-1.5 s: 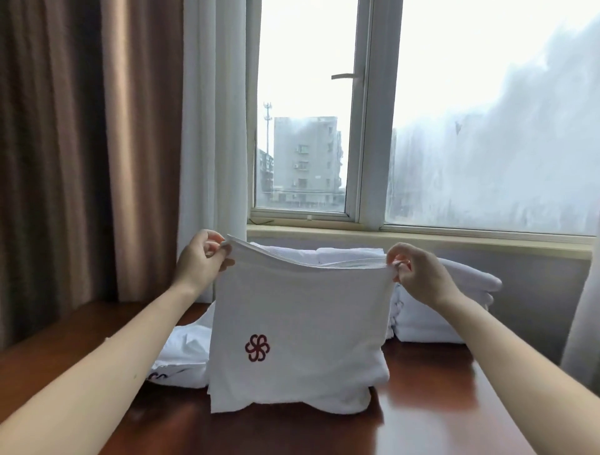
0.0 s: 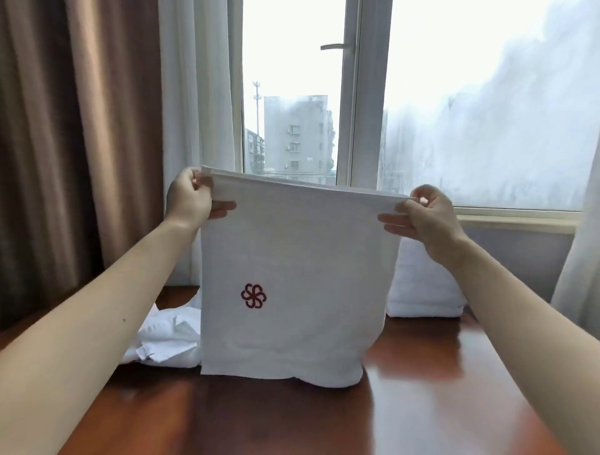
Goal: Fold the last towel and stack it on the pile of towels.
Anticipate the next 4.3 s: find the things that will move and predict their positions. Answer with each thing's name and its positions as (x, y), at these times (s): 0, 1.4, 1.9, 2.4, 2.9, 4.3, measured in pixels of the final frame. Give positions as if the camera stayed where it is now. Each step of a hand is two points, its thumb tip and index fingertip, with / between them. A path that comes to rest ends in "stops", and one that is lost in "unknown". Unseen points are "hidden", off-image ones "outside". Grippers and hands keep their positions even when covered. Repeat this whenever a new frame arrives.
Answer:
white towel with red flower logo: (295, 281) (326, 241) (315, 321) (311, 392) stops
left hand: (201, 174)/(208, 176) (220, 145)/(225, 142) (191, 257)/(197, 248) (223, 326)/(225, 327) (232, 328)/(230, 324) (253, 340)/(256, 328)
right hand: (401, 207)/(410, 199) (422, 155)/(439, 157) (430, 245)/(433, 237) (395, 337)/(396, 325) (399, 350)/(393, 334) (377, 340)/(366, 330)

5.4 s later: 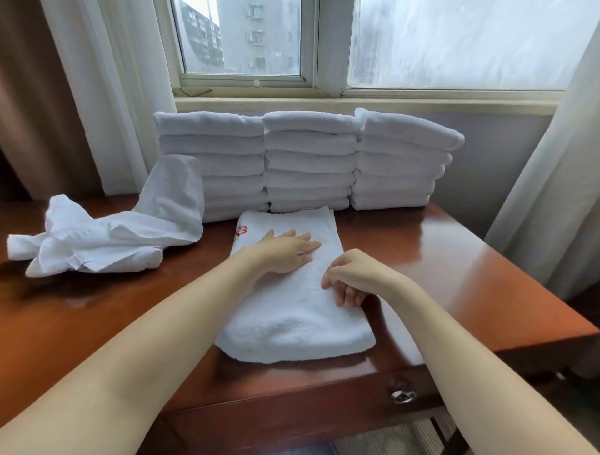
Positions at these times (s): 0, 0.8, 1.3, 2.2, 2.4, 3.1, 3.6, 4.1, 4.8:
white towel with red flower logo: (295, 286) (283, 290) (285, 289) (280, 290) (280, 292) (279, 299) (278, 300) (273, 315) (270, 329)
left hand: (308, 253)/(318, 240) (253, 330)/(257, 313) (247, 313)/(246, 308) (227, 328)/(229, 320) (207, 337)/(228, 320) (187, 356)/(252, 338) (205, 356)/(249, 334) (221, 422)/(244, 354) (193, 346)/(196, 342)
right hand: (331, 284)/(324, 289) (306, 323)/(312, 312) (324, 307)/(325, 312) (321, 318)/(320, 307) (331, 324)/(326, 319) (370, 327)/(337, 333) (359, 341)/(343, 332) (347, 388)/(333, 357) (356, 335)/(349, 341)

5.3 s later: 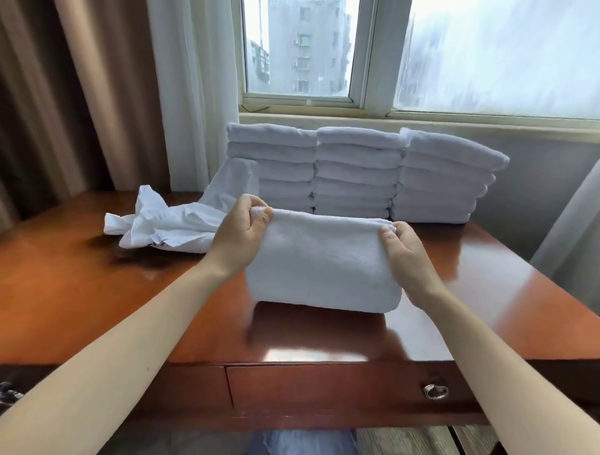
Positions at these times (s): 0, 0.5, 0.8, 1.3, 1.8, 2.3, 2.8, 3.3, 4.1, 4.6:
white towel with red flower logo: (323, 261) (326, 260) (325, 266) (325, 263) (324, 260) (324, 268) (325, 269) (305, 241) (272, 100) (274, 114)
left hand: (268, 208)/(264, 211) (286, 209)/(281, 216) (289, 221)/(284, 227) (290, 223)/(274, 217) (290, 239)/(270, 216) (288, 264)/(287, 246) (289, 272)/(295, 246) (265, 235)/(269, 206) (237, 95)/(234, 73) (244, 105)/(243, 93)
right hand: (383, 224)/(375, 232) (368, 221)/(367, 234) (364, 231)/(366, 241) (366, 230)/(365, 235) (360, 243)/(366, 227) (357, 268)/(357, 257) (355, 279)/(352, 250) (341, 251)/(335, 225) (303, 98)/(305, 87) (301, 106)/(299, 102)

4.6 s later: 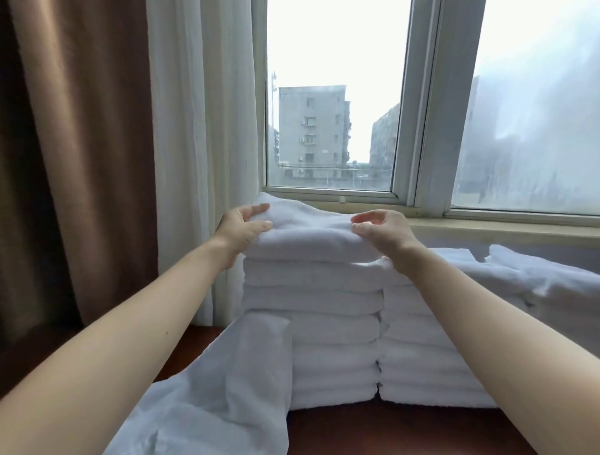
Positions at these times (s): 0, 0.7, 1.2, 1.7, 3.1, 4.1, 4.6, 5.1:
white towel with red flower logo: (312, 235) (309, 253) (303, 254) (314, 257) stops
white towel with red flower logo and tag: (220, 399) (220, 399) (220, 399) (207, 391) outside outside outside outside
left hand: (270, 225)/(269, 207) (264, 243)/(269, 251) (255, 277)/(241, 247) outside/(190, 435) outside outside (352, 416)/(328, 422) outside
right hand: (353, 226)/(350, 221) (362, 243)/(359, 258) (334, 281)/(335, 253) outside/(228, 410) outside outside outside outside

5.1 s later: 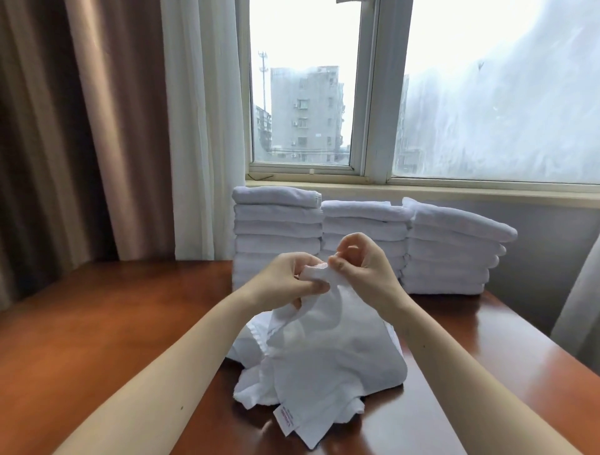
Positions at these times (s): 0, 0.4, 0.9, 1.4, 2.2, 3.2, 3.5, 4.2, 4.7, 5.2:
white towel with red flower logo and tag: (321, 352) (311, 342) (304, 345) (308, 351) (289, 326) (294, 324) (289, 326) (285, 329) (278, 329) (262, 342)
left hand: (328, 286)/(329, 271) (289, 239)/(284, 239) (297, 261)/(296, 231) (326, 271)/(317, 272) (257, 222)/(250, 229) (305, 236)/(304, 220) (296, 250)/(301, 230) (293, 245)/(289, 253) (243, 205)/(246, 207) (253, 228)/(254, 230)
right hand: (330, 259)/(338, 254) (344, 278)/(331, 272) (344, 265)/(342, 269) (334, 272)/(334, 273) (340, 319)/(334, 327) (311, 240)/(317, 246) (299, 243)/(305, 254) (284, 243)/(291, 247) (287, 254)/(325, 269) (301, 260)/(312, 274)

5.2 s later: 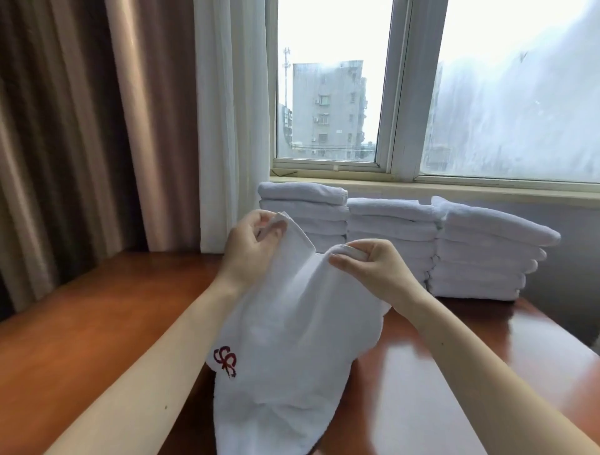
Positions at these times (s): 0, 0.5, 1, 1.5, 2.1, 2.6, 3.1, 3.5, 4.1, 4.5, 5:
white towel with red flower logo and tag: (289, 338) (292, 353) (290, 337) (306, 288) (314, 289) (343, 232) (318, 243) (215, 256) (127, 269) (73, 186) (138, 387)
left hand: (283, 223)/(283, 226) (315, 275)/(308, 273) (282, 222)/(271, 227) (304, 168)/(295, 170) (241, 152)/(230, 155) (216, 71)/(211, 75) (197, 95)/(189, 103) (36, 115)/(38, 124) outside outside outside
right hand: (329, 257)/(341, 272) (318, 264)/(321, 267) (332, 255)/(337, 271) (352, 190)/(375, 213) (444, 213)/(453, 217) (485, 90)/(499, 98) (458, 106)/(464, 112) (301, 131)/(305, 137) (198, 156)/(198, 160) (189, 127)/(189, 131) (250, 308)/(242, 317)

